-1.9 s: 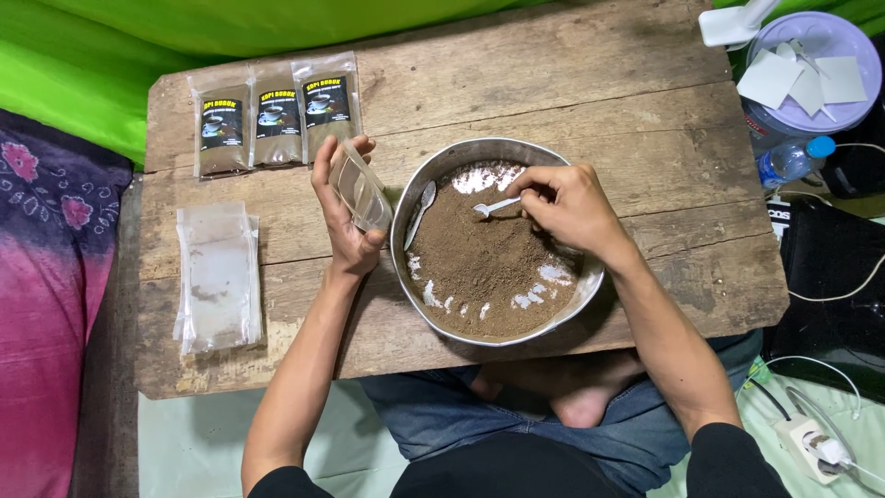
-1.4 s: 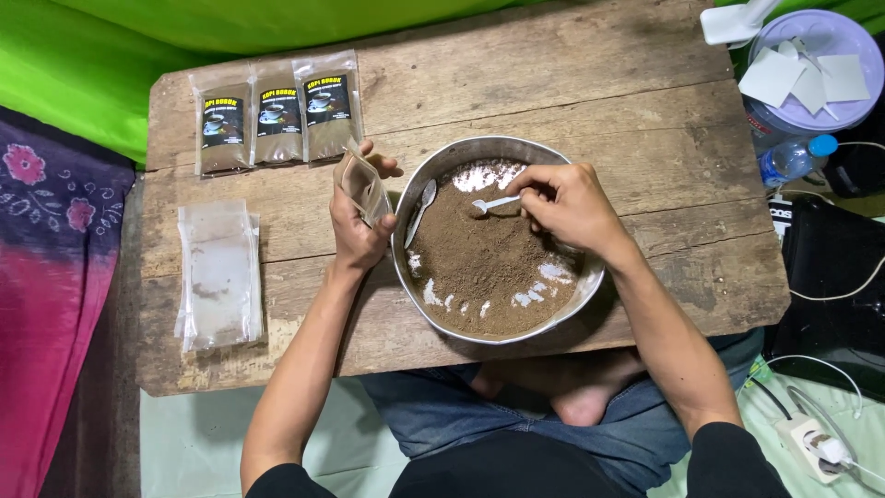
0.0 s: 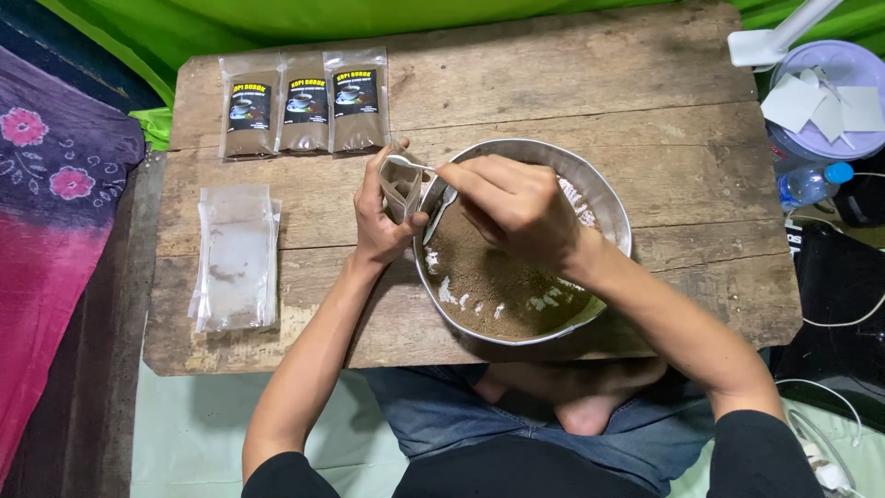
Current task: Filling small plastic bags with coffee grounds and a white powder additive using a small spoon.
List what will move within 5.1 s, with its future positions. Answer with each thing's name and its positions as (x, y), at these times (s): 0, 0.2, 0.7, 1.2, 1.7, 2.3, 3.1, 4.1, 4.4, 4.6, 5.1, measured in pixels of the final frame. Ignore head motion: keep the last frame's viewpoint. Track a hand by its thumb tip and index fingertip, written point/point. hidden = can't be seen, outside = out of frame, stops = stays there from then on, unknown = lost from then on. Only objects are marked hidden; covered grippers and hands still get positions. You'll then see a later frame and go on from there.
clear plastic pouch with coffee grounds: (401, 184) (385, 180) (390, 184) (384, 176) (381, 181) (396, 185) (405, 189) (381, 175) stops
small white plastic spoon: (412, 166) (449, 149) (508, 183) (513, 215) (515, 208) (514, 185) (436, 166) (492, 146) (520, 147) (520, 161) (535, 224)
left hand: (427, 221)/(400, 141) (425, 214)/(389, 138) (431, 218)/(398, 136) (420, 232)/(354, 125) (424, 210)/(375, 133) (418, 232)/(402, 141) (425, 231)/(406, 142) (401, 195)/(361, 122) (429, 192)/(394, 126) (421, 186)/(398, 132) (423, 205)/(387, 129)
right hand: (459, 183)/(438, 170) (496, 183)/(481, 161) (550, 180)/(531, 172) (540, 205)/(529, 205) (548, 195)/(531, 200) (544, 176)/(530, 171) (474, 170)/(452, 159) (537, 164)/(517, 152) (567, 163)/(548, 150) (566, 171)/(544, 160) (565, 218)/(551, 219)

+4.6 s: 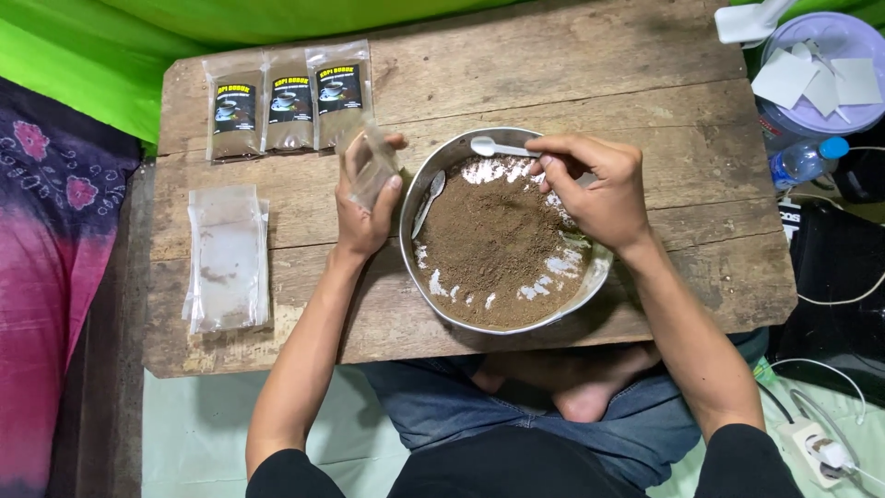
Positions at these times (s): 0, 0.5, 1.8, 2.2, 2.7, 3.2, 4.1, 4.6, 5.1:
clear plastic pouch with coffee grounds: (369, 169) (370, 165) (378, 180) (379, 181) (373, 175) (367, 164) (373, 170) (378, 173) (385, 178)
small white plastic spoon: (502, 148) (524, 212) (426, 163) (403, 164) (444, 147) (514, 188) (516, 183) (494, 178) (405, 152)
left hand: (405, 178)/(379, 124) (407, 198)/(368, 121) (418, 213)/(380, 135) (416, 221)/(385, 135) (408, 203)/(378, 131) (401, 209)/(336, 115) (411, 213)/(358, 117) (416, 211)/(378, 125) (419, 211)/(384, 127)
right hand: (549, 156)/(526, 146) (553, 204)/(539, 206) (471, 149)/(452, 139) (446, 162)/(419, 153) (496, 163)/(473, 151) (555, 191)/(534, 184) (556, 178)/(536, 172) (535, 168)/(518, 159) (452, 158)/(424, 145)

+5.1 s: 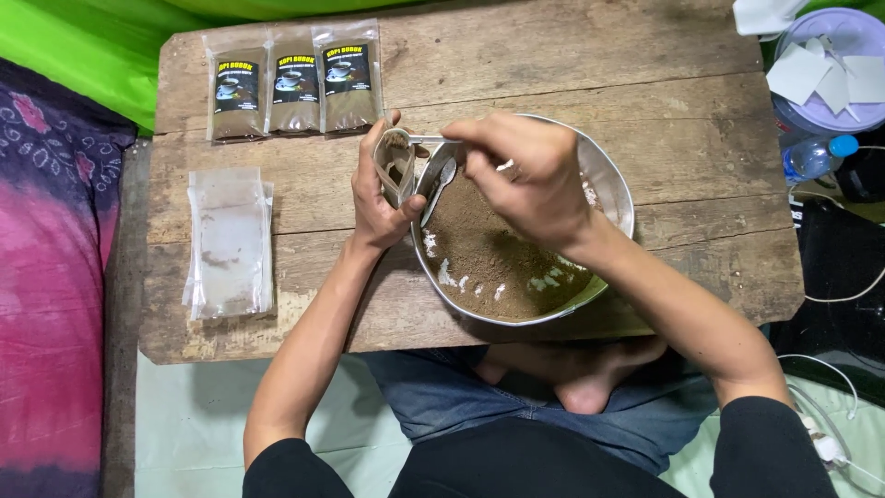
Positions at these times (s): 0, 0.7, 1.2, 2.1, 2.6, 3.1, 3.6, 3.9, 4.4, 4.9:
clear plastic pouch with coffee grounds: (394, 166) (385, 156) (389, 158) (393, 164) (398, 161) (379, 153) (367, 153) (376, 147) (372, 155) (376, 148)
small white plastic spoon: (420, 140) (523, 169) (530, 210) (463, 153) (420, 151) (508, 127) (534, 160) (525, 175) stops
left hand: (429, 202)/(394, 113) (417, 209)/(356, 98) (434, 193)/(391, 110) (434, 198)/(391, 113) (438, 201)/(394, 112) (417, 186)/(363, 95) (396, 167)/(355, 98) (398, 178)/(349, 95) (395, 168)/(369, 108) (405, 170)/(349, 94)
right hand: (469, 148)/(441, 133) (572, 167)/(548, 160) (558, 205)/(543, 208) (511, 139)/(489, 130) (470, 157)/(437, 145) (563, 142)/(543, 133) (578, 166)/(559, 158) (563, 179)/(544, 167) (566, 180)/(545, 176) (566, 181)/(545, 177)

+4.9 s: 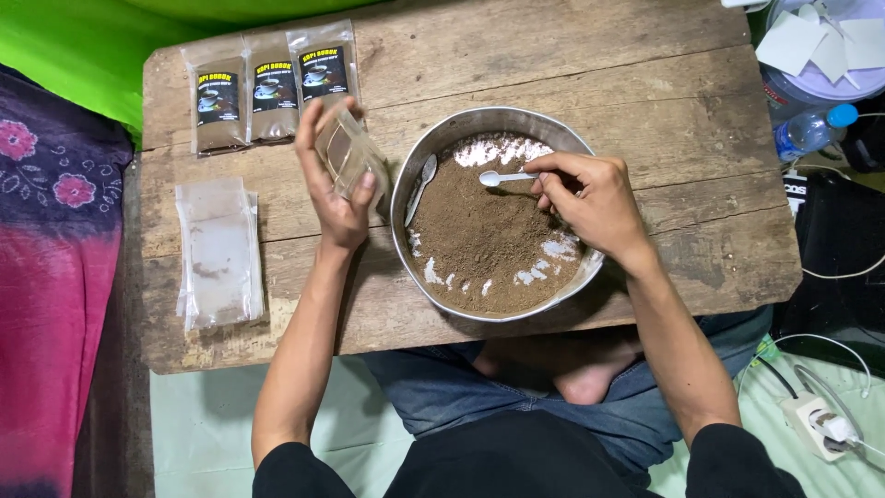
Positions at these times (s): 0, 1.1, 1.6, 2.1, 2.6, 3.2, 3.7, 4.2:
small white plastic spoon: (507, 177) (504, 178) (502, 177) (492, 165) (494, 171) stops
left hand: (380, 172)/(319, 100) (396, 181)/(325, 101) (398, 172)/(357, 109) (406, 188)/(353, 107) (395, 180)/(340, 104) (407, 189)/(361, 103) (400, 194)/(333, 100) (404, 185)/(362, 108)
right hand: (549, 175)/(527, 172) (544, 178)/(521, 173) (543, 176)/(520, 171) (538, 161)/(513, 157) (540, 165)/(518, 164) (534, 170)/(511, 168) stops

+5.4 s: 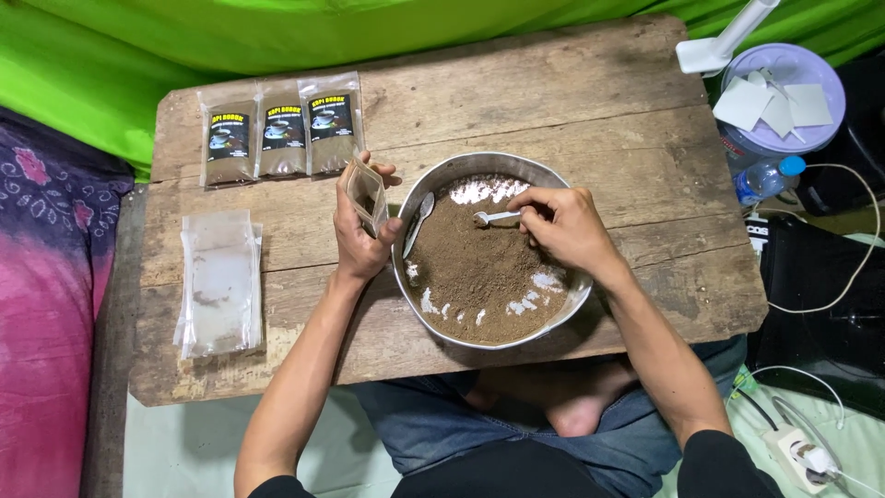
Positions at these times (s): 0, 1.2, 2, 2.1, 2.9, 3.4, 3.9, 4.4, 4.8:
clear plastic pouch with coffee grounds: (366, 198) (373, 199) (378, 200) (378, 203) (374, 198) (356, 195) (360, 187) (354, 188) (349, 193)
small white plastic spoon: (498, 216) (498, 208) (408, 176) (403, 182) (413, 171) (485, 190) (492, 223) (491, 218) (496, 207)
left hand: (407, 220)/(367, 153) (409, 221)/(373, 157) (411, 227)/(372, 154) (412, 227)/(376, 158) (407, 223)/(374, 156) (397, 220)/(335, 142) (401, 202)/(355, 137) (395, 201)/(351, 142) (392, 204)/(344, 143)
right hand: (527, 217)/(510, 216) (533, 199)/(515, 194) (452, 174)/(429, 163) (446, 182)/(420, 173) (466, 197)/(442, 180) (527, 190)/(507, 185) (517, 212)/(503, 211) (516, 209)/(501, 210) (526, 201)/(511, 200)

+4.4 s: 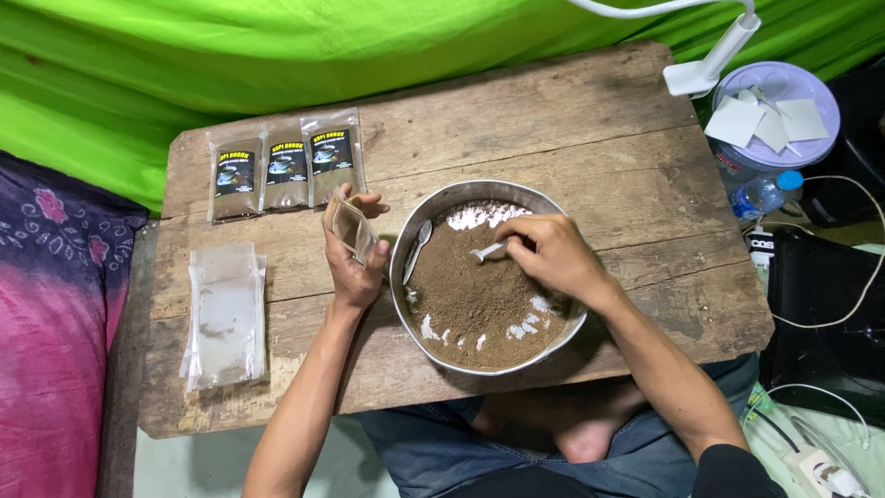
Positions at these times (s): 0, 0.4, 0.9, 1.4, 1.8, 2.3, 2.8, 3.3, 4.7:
clear plastic pouch with coffee grounds: (353, 228) (347, 233) (352, 232) (365, 229) (363, 236) (371, 235) (377, 233) (378, 238) (369, 225)
small white plastic spoon: (488, 250) (492, 241) (493, 242) (494, 240) (494, 241) (478, 224) (398, 213) (381, 226) (469, 222)
left hand: (392, 239)/(349, 184) (388, 242)/(342, 186) (396, 252)/(331, 185) (404, 244)/(363, 189) (402, 254)/(355, 190) (410, 252)/(372, 191) (411, 252)/(374, 192) (412, 255)/(377, 192) (408, 245)/(360, 180)
right hand: (512, 242)/(498, 243) (522, 234)/(506, 233) (524, 233)/(506, 231) (524, 232)/(506, 229) (523, 232)/(506, 231) (507, 213)/(492, 209) (438, 207)/(410, 200) (433, 236)/(404, 226) (509, 231)/(488, 222)

